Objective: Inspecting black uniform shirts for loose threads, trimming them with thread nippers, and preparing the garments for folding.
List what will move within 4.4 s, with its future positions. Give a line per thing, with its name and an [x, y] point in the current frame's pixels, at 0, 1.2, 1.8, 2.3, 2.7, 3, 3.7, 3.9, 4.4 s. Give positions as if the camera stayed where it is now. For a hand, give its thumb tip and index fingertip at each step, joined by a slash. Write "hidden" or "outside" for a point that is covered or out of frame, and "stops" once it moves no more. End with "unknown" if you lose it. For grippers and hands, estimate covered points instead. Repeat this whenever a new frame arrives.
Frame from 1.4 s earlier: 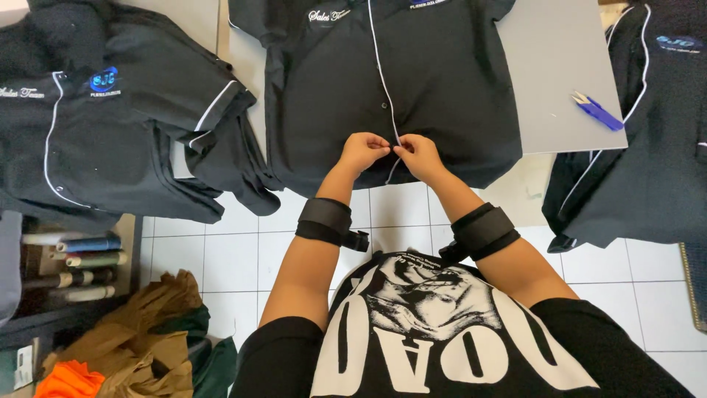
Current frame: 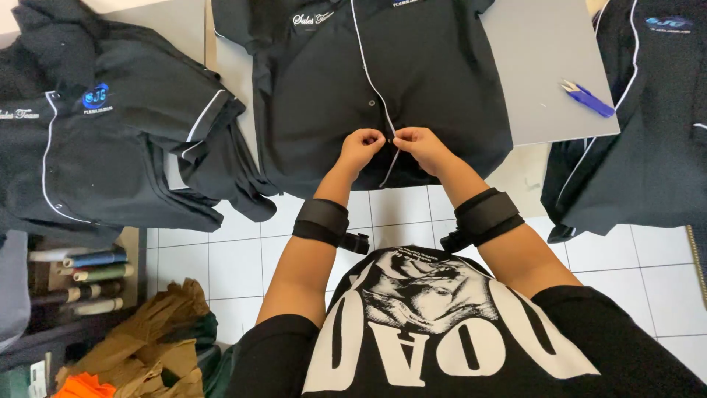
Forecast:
blue thread nippers: [588, 98] [588, 98] [588, 98] [588, 98] [588, 98] [588, 98] [588, 98] [588, 98] [613, 101]
right hand: [395, 139]/[388, 140] [400, 134]/[395, 136] [395, 138]/[390, 138] [396, 136]/[390, 136] [394, 136]/[389, 136] [395, 136]/[389, 136] [399, 136]/[401, 130] [402, 135]/[403, 129] [552, 90]/[575, 62]

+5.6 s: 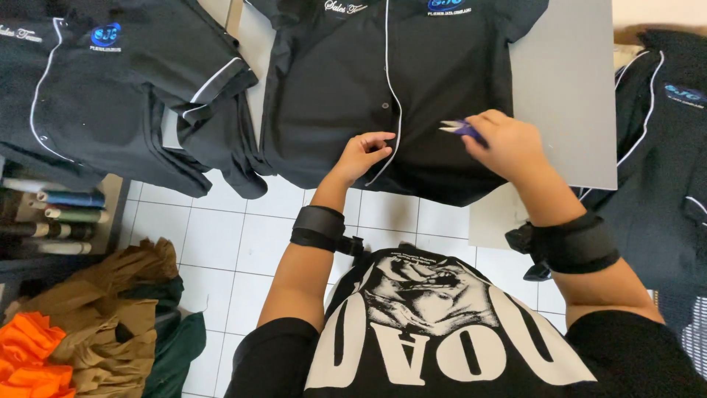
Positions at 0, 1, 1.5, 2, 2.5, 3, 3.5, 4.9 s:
black uniform shirt with white piping: [389, 73] [388, 72] [392, 73] [396, 73] [393, 78] [389, 88] [385, 98] [377, 69]
blue thread nippers: [467, 130] [406, 149] [416, 150] [425, 136] [408, 128] [408, 127] [403, 136] [551, 127]
left hand: [390, 151]/[395, 138] [392, 157]/[398, 143] [393, 157]/[398, 143] [391, 152]/[395, 139] [387, 148]/[388, 139] [388, 150]/[385, 141] [382, 151]/[378, 153] [372, 148]/[371, 146]
right hand: [467, 138]/[472, 121] [409, 155]/[409, 148] [423, 146]/[414, 154] [412, 146]/[418, 154] [396, 144]/[398, 144] [396, 145]/[398, 144] [391, 151]/[392, 151] [541, 140]/[566, 126]

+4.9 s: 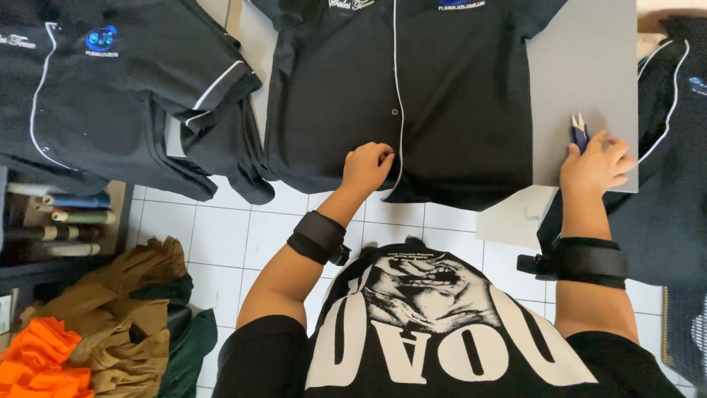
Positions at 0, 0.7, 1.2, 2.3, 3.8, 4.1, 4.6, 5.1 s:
blue thread nippers: [580, 134] [595, 140] stops
left hand: [393, 157]/[391, 155] [395, 159]/[391, 155] [391, 160]/[390, 153] [393, 154]/[395, 151] [401, 145]/[396, 146] stops
right hand: [568, 147]/[596, 132] [397, 160]/[407, 155] [403, 161]/[402, 158] [402, 153]/[404, 152] stops

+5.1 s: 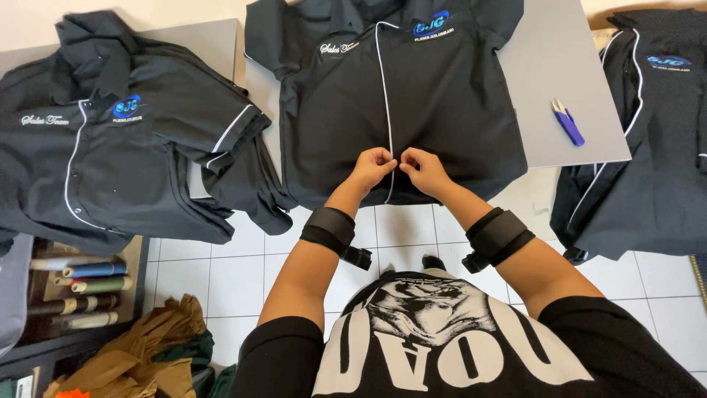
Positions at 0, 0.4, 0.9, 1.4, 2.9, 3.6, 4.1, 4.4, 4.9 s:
black uniform shirt with white piping: [393, 97] [393, 95] [389, 97] [388, 96] [394, 85] [385, 126] [396, 95] [402, 93] [408, 85]
left hand: [398, 163]/[393, 164] [400, 169]/[394, 166] [398, 168]/[397, 166] [398, 162]/[398, 167] [266, 123]/[250, 106] [254, 41]/[241, 29] [223, 11]/[202, 1] [237, 8]/outside [390, 126]/[390, 123]
right hand: [401, 166]/[404, 166] [402, 163]/[404, 166] [404, 166]/[406, 166] [398, 169]/[402, 160] [532, 99]/[542, 98] [513, 8]/outside outside outside [424, 114]/[433, 111]

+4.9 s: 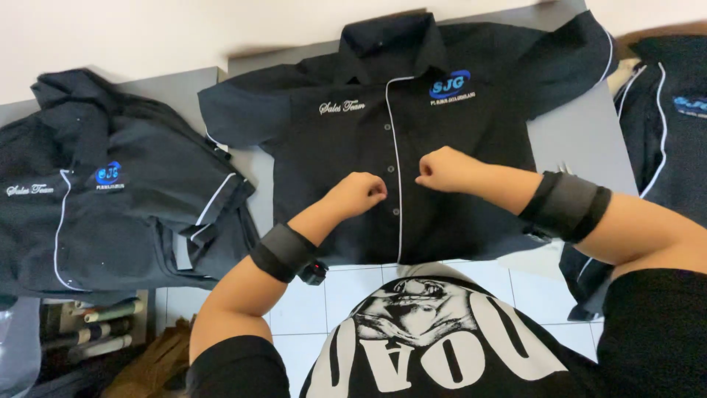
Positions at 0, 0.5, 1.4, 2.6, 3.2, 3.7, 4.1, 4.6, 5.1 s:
left hand: [382, 195]/[382, 191] [395, 196]/[393, 192] [396, 194]/[393, 191] [399, 196]/[399, 190] [401, 191]/[395, 190] [388, 191]/[383, 193] [390, 190]/[387, 190] [395, 193]/[392, 188] [391, 195]/[390, 193]
right hand: [418, 181]/[427, 177] [404, 196]/[412, 196] [409, 196]/[412, 199] [409, 194]/[407, 193] [401, 197]/[404, 195] [390, 195]/[397, 195] [395, 189]/[395, 194] [396, 187]/[396, 191] [395, 193]/[398, 196]

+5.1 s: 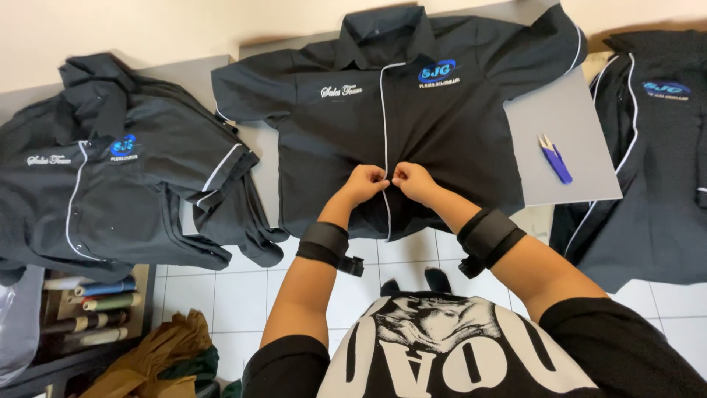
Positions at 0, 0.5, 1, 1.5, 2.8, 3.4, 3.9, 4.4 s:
left hand: [389, 184]/[388, 182] [385, 182]/[386, 179] [345, 192]/[332, 162] [331, 180]/[321, 167] [387, 151]/[384, 148] [387, 146]/[385, 142] stops
right hand: [393, 182]/[396, 184] [396, 188]/[397, 182] [451, 172]/[458, 142] [448, 141]/[465, 139] [398, 148]/[400, 148] [405, 145]/[405, 149] [396, 145]/[394, 144] [394, 142]/[392, 144]

